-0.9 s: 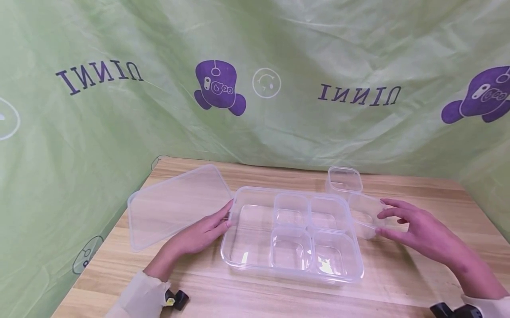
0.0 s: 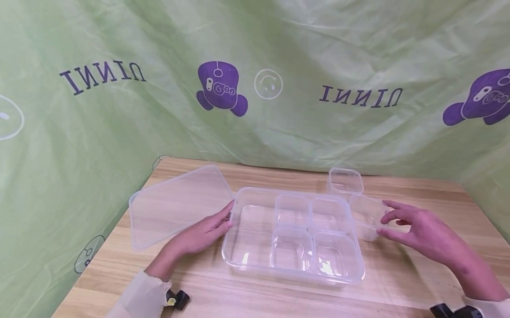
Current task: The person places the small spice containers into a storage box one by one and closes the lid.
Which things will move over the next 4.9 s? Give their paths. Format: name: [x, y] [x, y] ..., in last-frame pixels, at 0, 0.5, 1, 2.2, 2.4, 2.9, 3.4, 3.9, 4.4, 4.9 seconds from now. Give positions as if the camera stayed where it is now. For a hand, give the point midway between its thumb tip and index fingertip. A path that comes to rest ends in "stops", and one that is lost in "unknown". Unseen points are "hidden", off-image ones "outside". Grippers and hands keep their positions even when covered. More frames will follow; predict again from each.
small clear square container: [368, 217] [368, 218] [373, 214] [376, 202] [374, 199] [364, 194] [332, 187] [298, 189] [278, 186] [267, 186]
right hand: [382, 228] [384, 228] [389, 226] [396, 214] [396, 211] [384, 204] [350, 198] [315, 202] [294, 202] [282, 199]

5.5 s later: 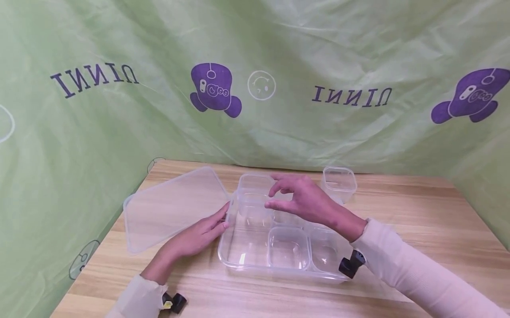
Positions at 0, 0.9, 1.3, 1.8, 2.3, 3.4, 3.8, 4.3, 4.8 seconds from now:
small clear square container: [256, 194] [255, 206] [254, 208] [255, 210] [253, 211] stops
right hand: [269, 205] [265, 213] [265, 215] [265, 220] [264, 222] [258, 220] [264, 205] [291, 185] [322, 173]

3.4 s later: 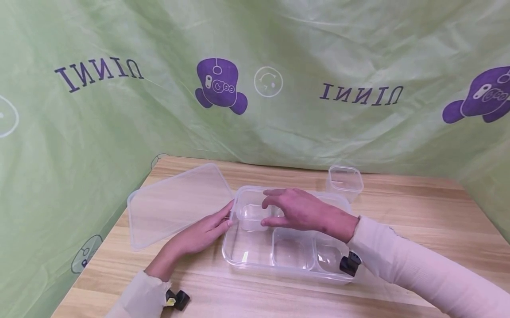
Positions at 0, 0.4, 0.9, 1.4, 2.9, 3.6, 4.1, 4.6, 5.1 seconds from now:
right hand: [263, 218] [269, 204] [297, 185] [329, 172] [360, 183] [362, 192] stops

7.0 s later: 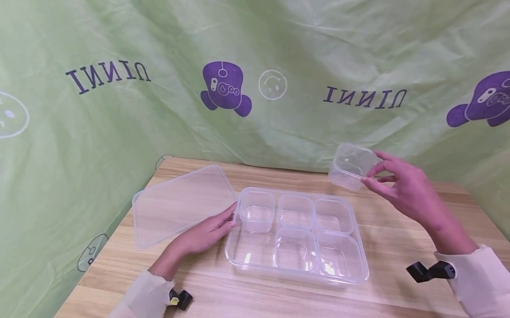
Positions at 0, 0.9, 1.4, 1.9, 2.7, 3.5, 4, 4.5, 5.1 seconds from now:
small clear square container: [354, 167] [321, 179] [293, 203] [276, 219] [261, 228] [253, 237] [251, 243] stops
right hand: [368, 184] [339, 200] [312, 221] [293, 238] [278, 252] [270, 255] [267, 262] stops

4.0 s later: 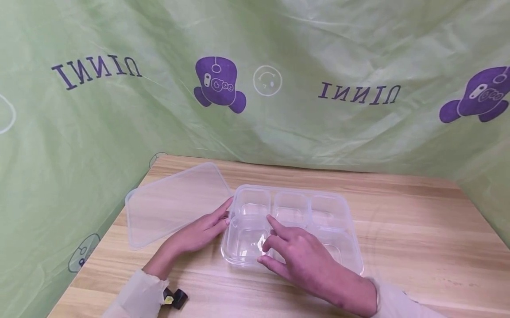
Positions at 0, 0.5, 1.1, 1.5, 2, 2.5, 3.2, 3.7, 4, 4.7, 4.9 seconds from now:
right hand: [263, 259] [263, 262] [263, 262] [259, 262] [261, 261] [263, 262] [259, 251] [270, 244] [291, 229] [334, 202] [340, 205]

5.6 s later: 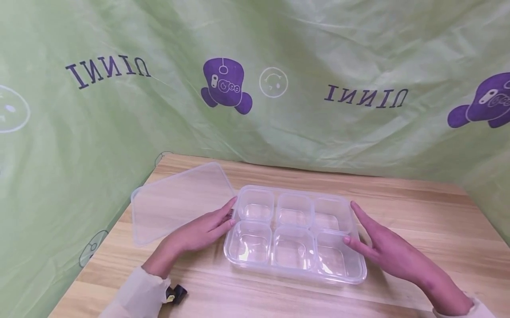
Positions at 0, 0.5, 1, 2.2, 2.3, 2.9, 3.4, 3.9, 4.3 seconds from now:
left hand: [235, 209] [226, 212] [185, 195] [141, 187] [139, 188] [133, 193] [131, 189] [132, 180] [135, 180]

